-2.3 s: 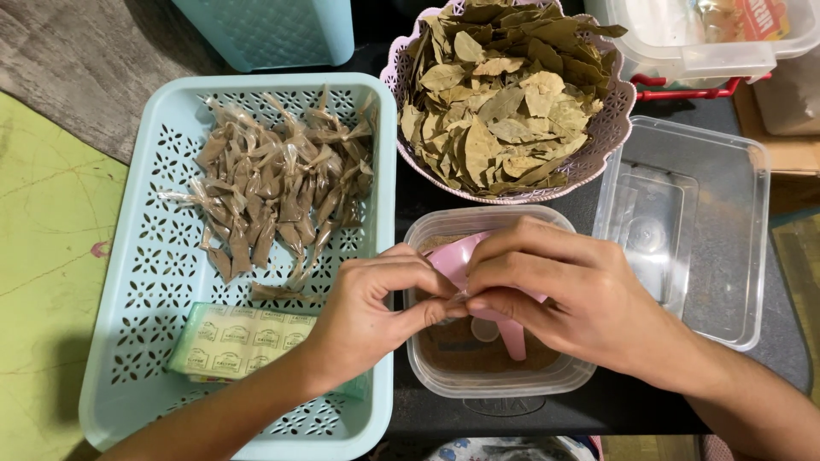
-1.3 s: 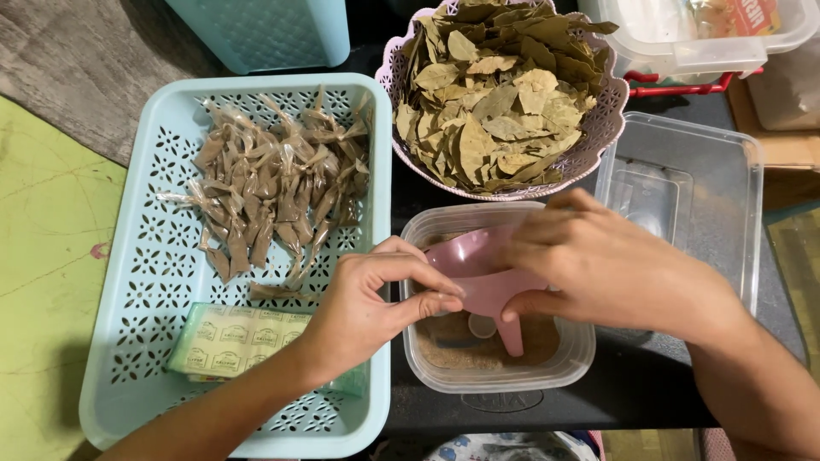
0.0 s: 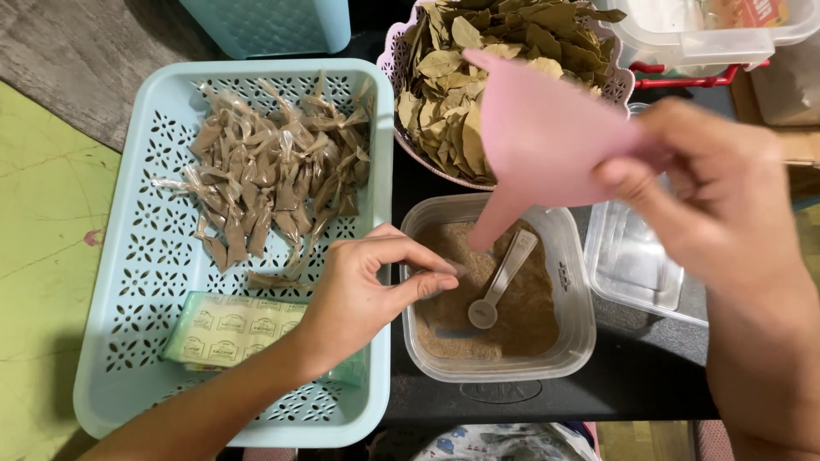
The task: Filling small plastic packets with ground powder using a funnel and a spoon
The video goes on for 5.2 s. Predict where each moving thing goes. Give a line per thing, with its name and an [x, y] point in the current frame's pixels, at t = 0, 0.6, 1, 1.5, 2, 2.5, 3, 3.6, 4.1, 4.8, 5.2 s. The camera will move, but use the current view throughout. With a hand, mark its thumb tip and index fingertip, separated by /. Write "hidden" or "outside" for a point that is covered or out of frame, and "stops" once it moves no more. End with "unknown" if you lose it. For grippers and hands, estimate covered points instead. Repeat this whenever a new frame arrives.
pink plastic funnel: [551, 143] [568, 131] [564, 135] [555, 141] [536, 149] [500, 153] [375, 251] [370, 274] [378, 278] [370, 281] [367, 280]
small white measuring spoon: [501, 282] [501, 282] [501, 282] [501, 282] [501, 282] [501, 282] [501, 282] [492, 284] [510, 291] [536, 300] [535, 284]
small clear plastic packet: [455, 271] [455, 274] [451, 284] [445, 279] [431, 261] [415, 253] hidden hidden hidden hidden hidden
left hand: [454, 287]/[456, 269] [452, 289]/[453, 263] [456, 305]/[453, 277] [454, 293]/[457, 273] [447, 269]/[455, 258] [409, 256]/[412, 228] [346, 290]/[333, 275] [330, 286]/[319, 274] [319, 322]/[311, 312] [330, 321]/[324, 311] [331, 315]/[325, 307]
right hand: [598, 169]/[619, 170] [660, 133]/[652, 137] [652, 147]/[652, 154] [637, 171]/[634, 154] [608, 200]/[626, 204] [561, 232]/[573, 232] [458, 317]/[428, 317] [511, 269]/[503, 255] [486, 263]/[476, 255] [561, 276]/[541, 287] [554, 262]/[528, 274]

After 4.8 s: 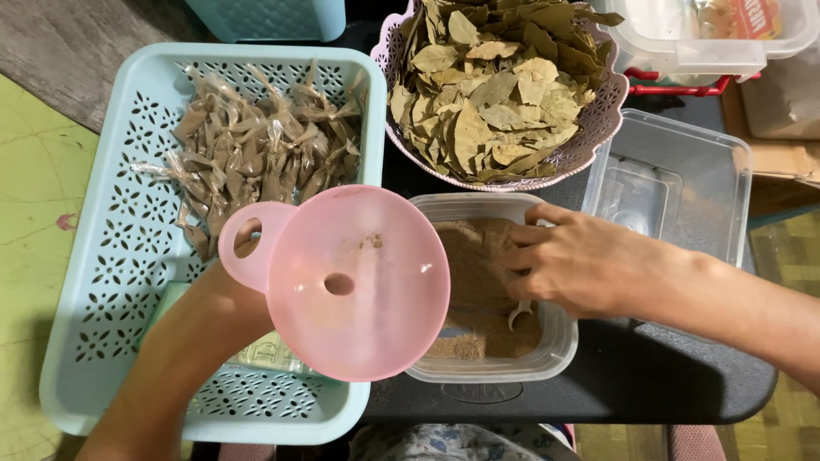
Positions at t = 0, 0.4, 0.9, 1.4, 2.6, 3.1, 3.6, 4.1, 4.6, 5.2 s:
small white measuring spoon: [521, 309] [521, 294] [514, 238] [349, 246] [520, 313] [515, 306] [503, 241] [349, 252] [438, 290] [514, 323]
right hand: [548, 285]/[527, 295] [541, 273]/[515, 284] [536, 213]/[516, 223] [396, 252]/[387, 235] [558, 285]/[555, 308] [530, 299]/[517, 295] [533, 232]/[510, 229] [380, 248]/[373, 241] [548, 211]/[488, 235] [526, 288]/[524, 314]

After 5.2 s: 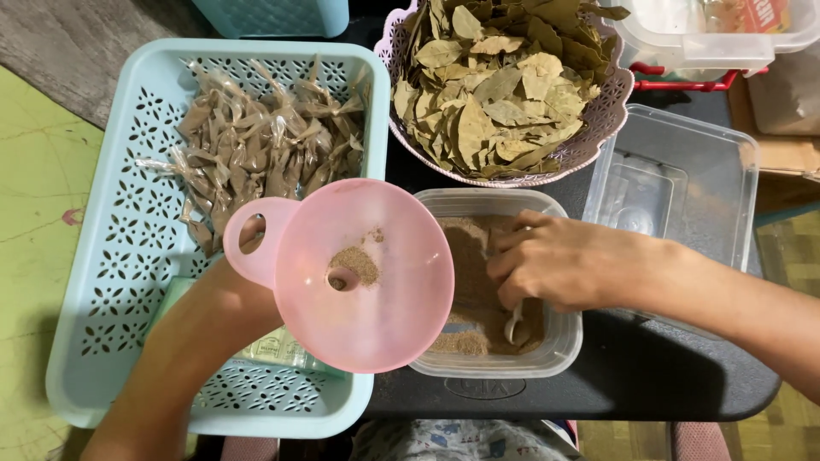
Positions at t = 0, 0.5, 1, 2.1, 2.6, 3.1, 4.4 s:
small white measuring spoon: [515, 320] [517, 299] [515, 248] [363, 243] [386, 233] [355, 264] [401, 244]
right hand: [528, 285]/[525, 311] [521, 287]/[519, 300] [543, 234]/[516, 238] [419, 268]/[386, 244] [432, 238]/[427, 234] [407, 265]/[382, 254] [436, 229]/[434, 237]

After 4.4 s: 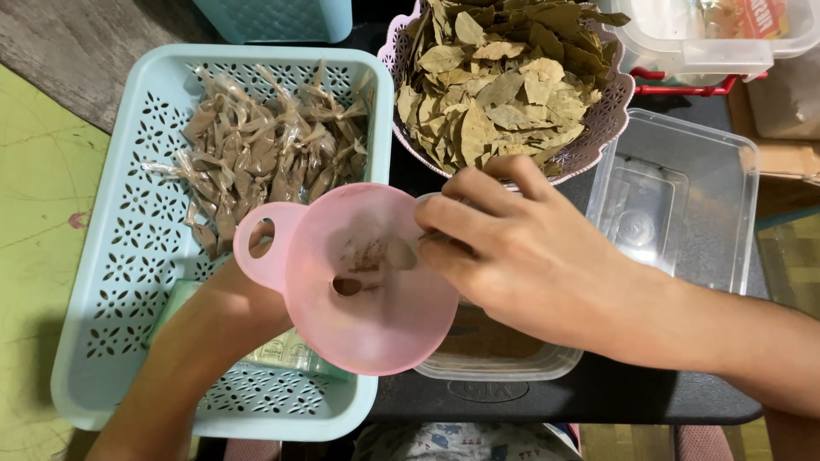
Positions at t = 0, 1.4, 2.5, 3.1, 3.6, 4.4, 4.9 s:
pink plastic funnel: [366, 279] [364, 284] [253, 172] [304, 161] [335, 195] [351, 157] [345, 177]
small white measuring spoon: [405, 251] [461, 200] hidden [478, 306] stops
small clear plastic packet: hidden hidden [382, 278] [459, 259] [453, 290] [440, 273] [438, 274]
left hand: [331, 327]/[331, 320] [332, 320]/[333, 316] [374, 285]/[371, 274] [438, 261]/[436, 245] [454, 287]/[455, 297] [433, 278]/[427, 254] [427, 288]/[420, 244]
right hand: [440, 236]/[438, 243] [563, 223]/[496, 190] [425, 345]/[409, 258] [473, 282]/[481, 263] [450, 269]/[419, 301] [455, 265]/[423, 208] [450, 285]/[433, 197]

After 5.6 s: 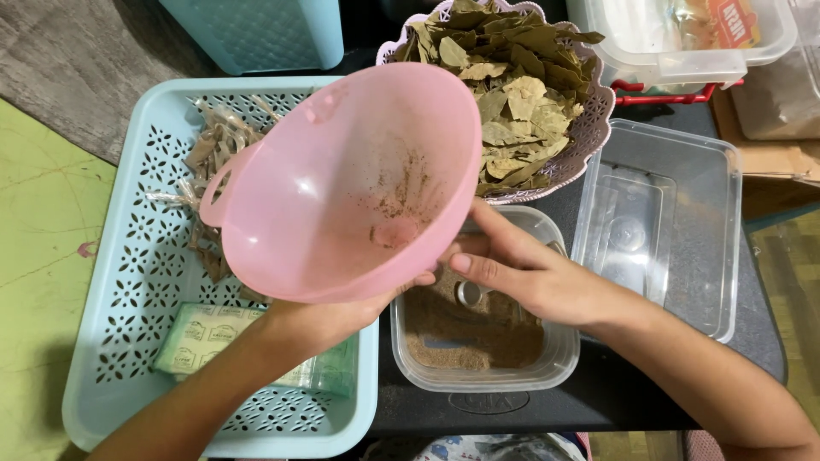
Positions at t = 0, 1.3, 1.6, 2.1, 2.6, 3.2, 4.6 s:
pink plastic funnel: [354, 188] [376, 211] [378, 186] [483, 178] [479, 268] [464, 279] [464, 279]
small clear plastic packet: [438, 271] hidden hidden hidden [389, 255] [454, 292] [467, 265]
left hand: [344, 209]/[403, 205] [430, 300]/[434, 274] [437, 290]/[437, 285] [416, 283]/[427, 279] [377, 235]/[384, 226] [443, 298]/[451, 281] [443, 295]/[447, 272]
right hand: [455, 261]/[429, 181] [448, 315]/[429, 233] [479, 247]/[544, 100] [541, 257]/[571, 218] [495, 346]/[498, 319] [453, 291]/[457, 281] [484, 254]/[469, 244]

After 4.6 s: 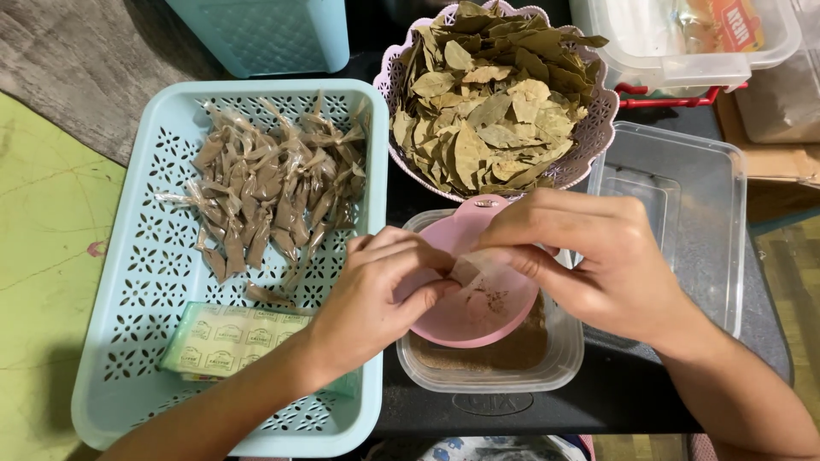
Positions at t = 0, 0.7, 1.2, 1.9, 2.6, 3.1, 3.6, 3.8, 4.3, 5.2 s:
small clear plastic packet: [474, 266] [483, 245] [467, 251] [442, 276] [455, 273] [458, 272] [448, 253] [448, 265] [469, 257] [452, 270]
left hand: [450, 297]/[454, 274] [449, 294]/[449, 275] [457, 300]/[444, 229] [452, 286]/[458, 276] [459, 298]/[459, 275] [462, 289]/[458, 287] [446, 276]/[463, 254] [451, 277]/[462, 254] [449, 272]/[457, 255] [425, 246]/[432, 228]
right hand: [492, 256]/[477, 245] [528, 210]/[514, 212] [493, 233]/[479, 239] [463, 290]/[460, 277] [476, 271]/[466, 266] [490, 256]/[481, 255] [471, 266]/[460, 246] [483, 255]/[470, 249] [500, 226]/[479, 226] [460, 271]/[480, 269]

